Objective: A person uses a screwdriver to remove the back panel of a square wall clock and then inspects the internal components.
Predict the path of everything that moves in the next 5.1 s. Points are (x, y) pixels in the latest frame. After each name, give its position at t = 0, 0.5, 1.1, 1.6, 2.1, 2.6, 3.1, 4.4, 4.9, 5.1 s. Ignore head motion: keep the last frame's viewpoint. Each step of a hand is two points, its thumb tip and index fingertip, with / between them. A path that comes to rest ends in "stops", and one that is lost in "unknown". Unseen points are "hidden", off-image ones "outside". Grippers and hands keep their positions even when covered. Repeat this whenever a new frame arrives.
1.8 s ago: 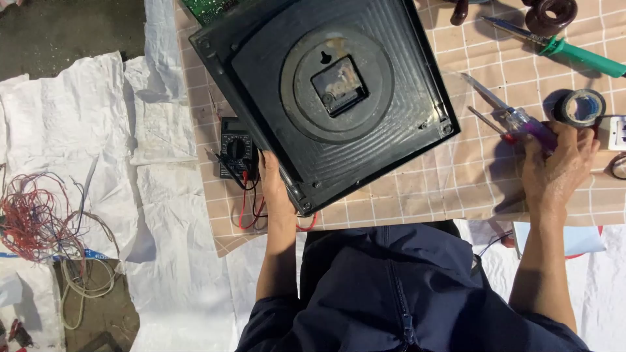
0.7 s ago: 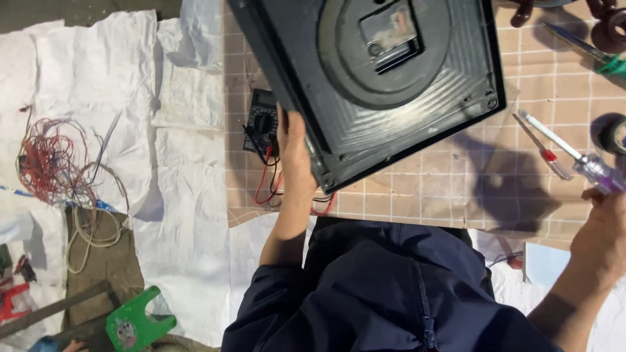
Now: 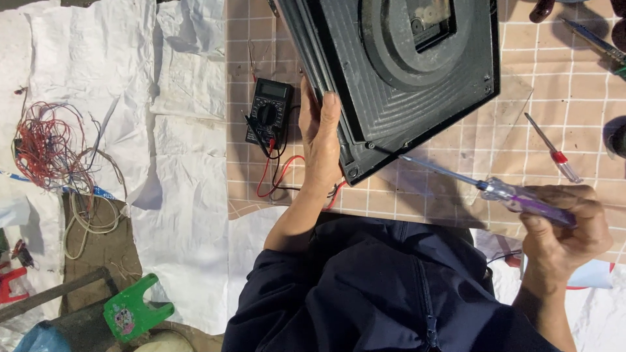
square wall clock with red-brown frame and black back: (391, 47) (403, 56) (413, 60) (414, 63) (412, 61) (413, 62) (414, 62) (425, 65) (432, 62) (427, 63)
screwdriver with clear purple handle: (489, 188) (477, 187) (479, 187) (479, 187) (479, 186) (479, 186) (478, 186) (495, 196) (504, 184) (501, 178)
left hand: (327, 95)/(321, 63) (346, 97)/(337, 59) (354, 101)/(353, 66) (354, 100)/(349, 60) (353, 100)/(345, 56) (354, 99)/(350, 62) (354, 101)/(348, 60) (374, 107)/(370, 61) (402, 116)/(375, 56) (390, 113)/(368, 58)
right hand: (527, 211)/(550, 204) (513, 213)/(541, 199) (517, 215)/(542, 198) (518, 214)/(542, 199) (519, 217)/(544, 202) (516, 216)/(542, 200) (515, 216)/(543, 200) (530, 222)/(543, 220) (571, 216)/(578, 188) (556, 207)/(560, 195)

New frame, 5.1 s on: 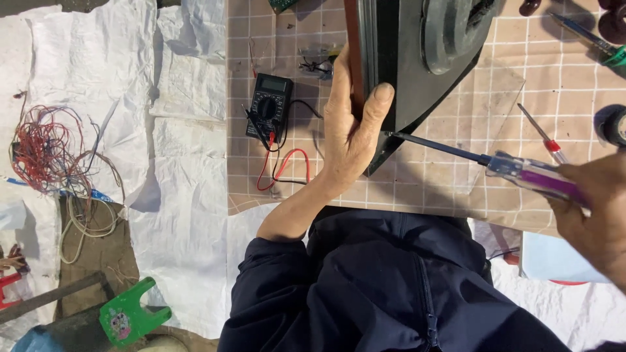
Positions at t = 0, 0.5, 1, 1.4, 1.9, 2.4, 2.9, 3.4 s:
square wall clock with red-brown frame and black back: (419, 41) (410, 37) (408, 37) (409, 38) (409, 42) (410, 44) (402, 42) (390, 34)
screwdriver with clear purple handle: (494, 163) (486, 154) (476, 175) (483, 170) (478, 171) (466, 175) (452, 182) (598, 140)
left hand: (385, 90)/(363, 40) (373, 88)/(355, 40) (366, 89)/(340, 47) (371, 93)/(345, 50) (372, 97)/(359, 55) (361, 90)/(351, 50) (357, 89)/(345, 52) (309, 72)/(305, 38)
right hand: (547, 189)/(550, 177) (534, 157)/(528, 168) (507, 199)/(500, 175) (511, 181)/(508, 163) (489, 191)/(497, 165) (468, 201)/(485, 170) (462, 188)/(459, 210) (562, 148)/(576, 153)

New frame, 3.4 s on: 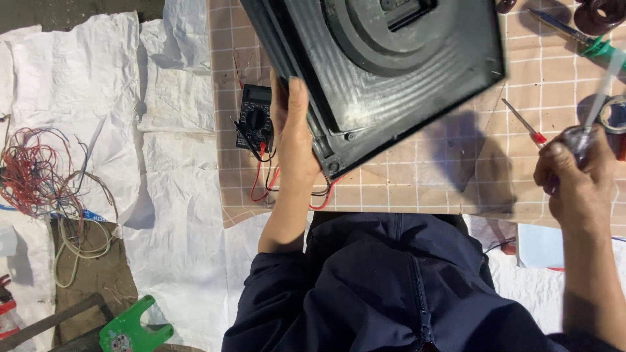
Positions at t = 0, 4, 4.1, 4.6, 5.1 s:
square wall clock with red-brown frame and black back: (372, 41) (534, 134) (485, 164) (430, 165) (433, 134)
screwdriver with clear purple handle: (584, 132) (549, 108) stops
clear clock face cover: (440, 135) (296, 89) (276, 107) (252, 113) (292, 122)
left hand: (294, 83)/(288, 48) (184, 107)/(188, 104) (167, 119)/(174, 116) (165, 132)/(171, 127) (198, 135)/(205, 128)
right hand: (550, 142)/(563, 146) (488, 231)/(492, 209) (467, 255)/(474, 234) (376, 240)/(360, 210) (350, 213)/(346, 182)

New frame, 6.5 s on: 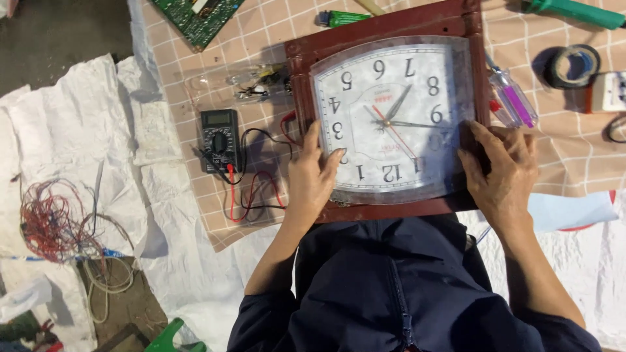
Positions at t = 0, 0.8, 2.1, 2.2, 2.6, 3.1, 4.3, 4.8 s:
square wall clock with red-brown frame and black back: (391, 117) (387, 115) (389, 118) (389, 119) (389, 120) (388, 118) (388, 121) (377, 105)
clear clock face cover: (393, 120) (393, 120) (391, 121) (391, 122) (391, 121) (392, 120) (390, 120) (379, 104)
left hand: (340, 153)/(316, 123) (318, 133)/(291, 108) (328, 135)/(293, 129) (328, 136)/(294, 130) (316, 141)/(293, 131) (310, 146)/(294, 128) (324, 135)/(298, 125) (321, 120)/(307, 103)
right hand: (463, 149)/(473, 123) (446, 194)/(464, 137) (452, 189)/(483, 129) (459, 190)/(490, 124) (459, 186)/(475, 142) (460, 187)/(474, 149) (471, 139)/(480, 127) (451, 114)/(466, 107)

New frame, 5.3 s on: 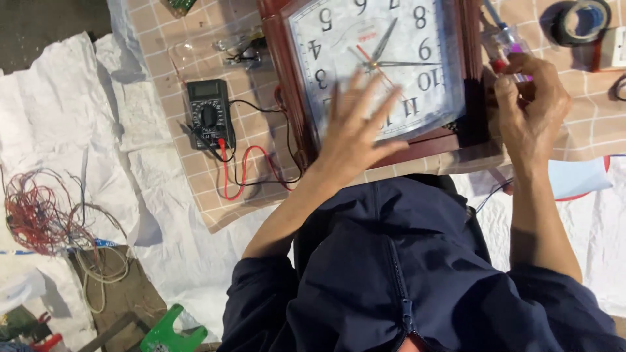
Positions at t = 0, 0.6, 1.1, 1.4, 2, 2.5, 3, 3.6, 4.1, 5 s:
clear clock face cover: (374, 63) (369, 59) (366, 65) (346, 53) (358, 53) (372, 56) (376, 57) stops
left hand: (407, 144)/(394, 88) (303, 88)/(276, 53) (306, 72)/(299, 49) (274, 59)/(271, 38) (296, 61)/(293, 43) (307, 59)/(304, 40) (305, 55)/(305, 36) (313, 55)/(314, 38) (309, 55)/(307, 35) (308, 56)/(307, 35)
right hand: (503, 76)/(504, 68) (457, 101)/(464, 83) (462, 106)/(462, 86) (465, 119)/(470, 95) (442, 134)/(437, 124) (470, 131)/(466, 129) (433, 148)/(439, 130) (456, 147)/(450, 142) (476, 141)/(477, 138) (476, 137)/(477, 136)

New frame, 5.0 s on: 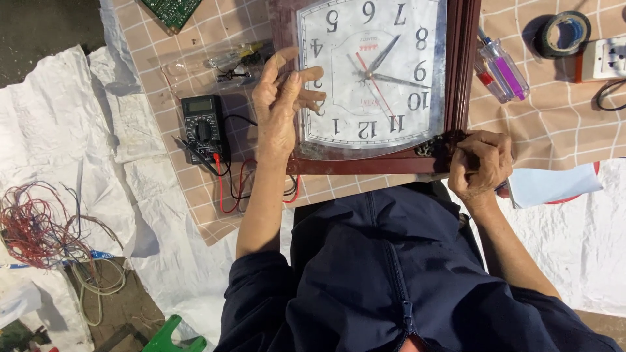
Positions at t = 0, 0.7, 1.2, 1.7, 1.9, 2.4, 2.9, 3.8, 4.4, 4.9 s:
left hand: (299, 74)/(298, 53) (304, 77)/(298, 50) (312, 84)/(269, 47) (312, 80)/(275, 43) (309, 81)/(281, 43) (310, 75)/(287, 39) (393, 123)/(411, 95) (402, 136)/(420, 105) (402, 137)/(418, 106) (387, 128)/(399, 101)
right hand: (465, 147)/(466, 146) (461, 140)/(462, 121) (469, 132)/(466, 113) (469, 133)/(461, 116) (469, 133)/(461, 116) (468, 133)/(467, 121) (444, 152)/(457, 125) (492, 135)/(492, 133) (478, 135)/(482, 142) (469, 122)/(482, 91)

